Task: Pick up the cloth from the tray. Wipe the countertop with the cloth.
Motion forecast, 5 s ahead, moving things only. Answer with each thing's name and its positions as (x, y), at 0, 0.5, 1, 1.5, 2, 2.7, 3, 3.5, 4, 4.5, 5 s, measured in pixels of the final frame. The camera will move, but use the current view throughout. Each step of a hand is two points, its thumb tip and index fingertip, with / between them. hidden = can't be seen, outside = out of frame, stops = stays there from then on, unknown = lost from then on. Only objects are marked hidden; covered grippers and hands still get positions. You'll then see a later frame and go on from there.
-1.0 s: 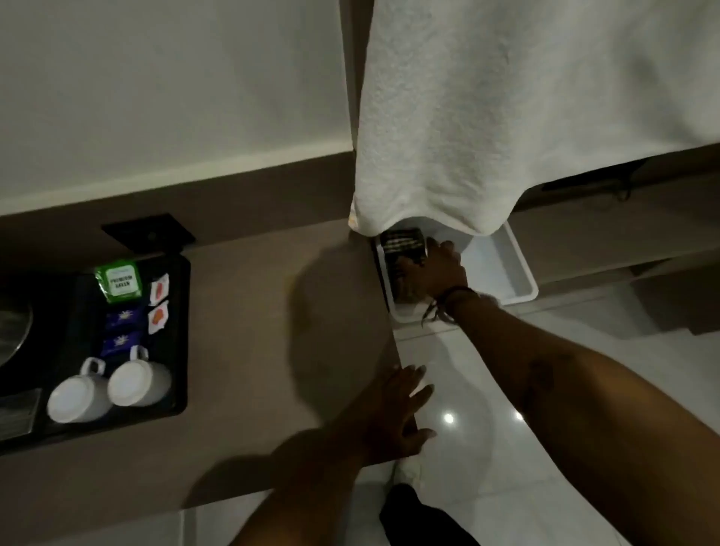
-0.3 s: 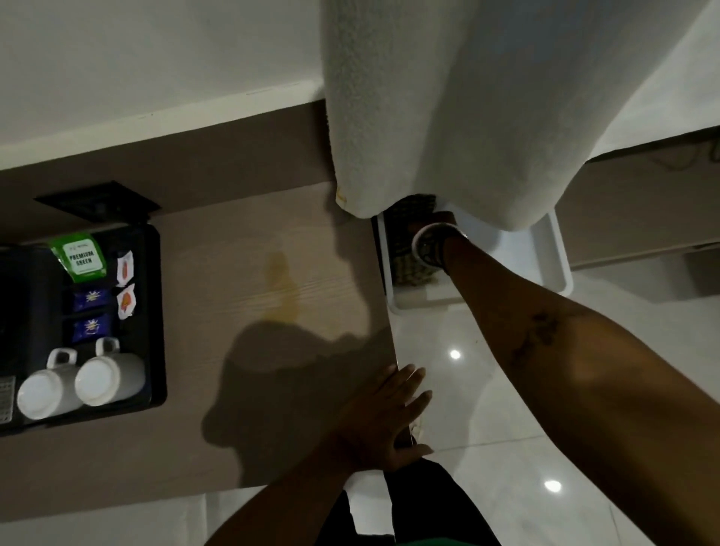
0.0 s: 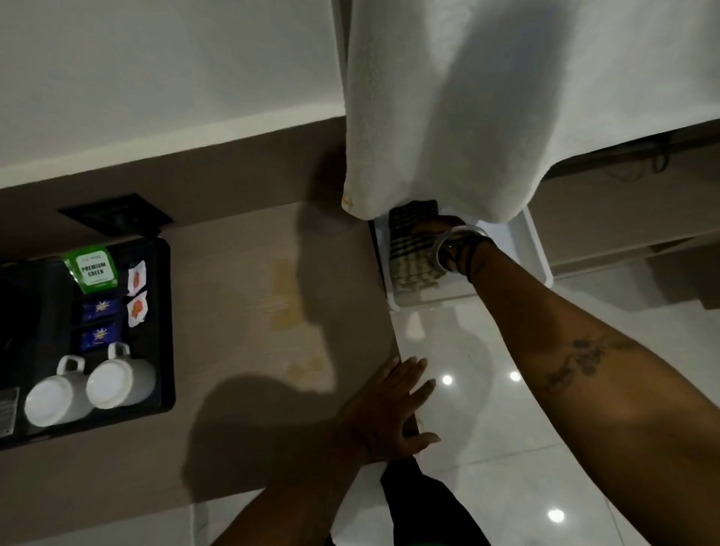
checkered cloth: (395, 285) (388, 313) (314, 376) (297, 308) (305, 313) (259, 381) (347, 301) (333, 288) (322, 281) (211, 336) (244, 299)

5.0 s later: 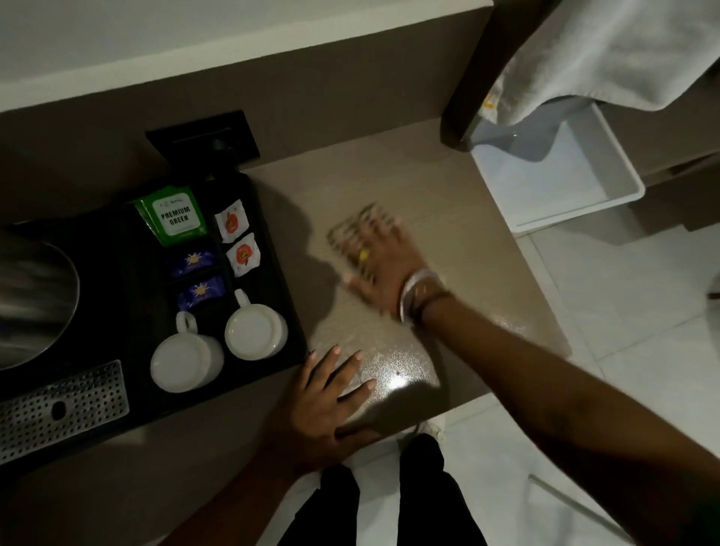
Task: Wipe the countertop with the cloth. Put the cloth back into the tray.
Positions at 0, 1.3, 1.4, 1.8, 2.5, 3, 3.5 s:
checkered cloth: (360, 234) (507, 272) (434, 261) (501, 267) (394, 259) (356, 235) (447, 320)
left hand: (375, 425)/(369, 378) (323, 449)/(341, 415) (323, 452)/(340, 416) (324, 451)/(339, 418) (324, 453)/(341, 417) (322, 451)/(340, 415) (376, 415)/(383, 379)
right hand: (349, 272)/(350, 232) (459, 278)/(480, 249) (398, 281)/(417, 245) (468, 270)/(489, 240) (357, 306)/(370, 263) (329, 263)/(341, 220) (454, 346)/(467, 324)

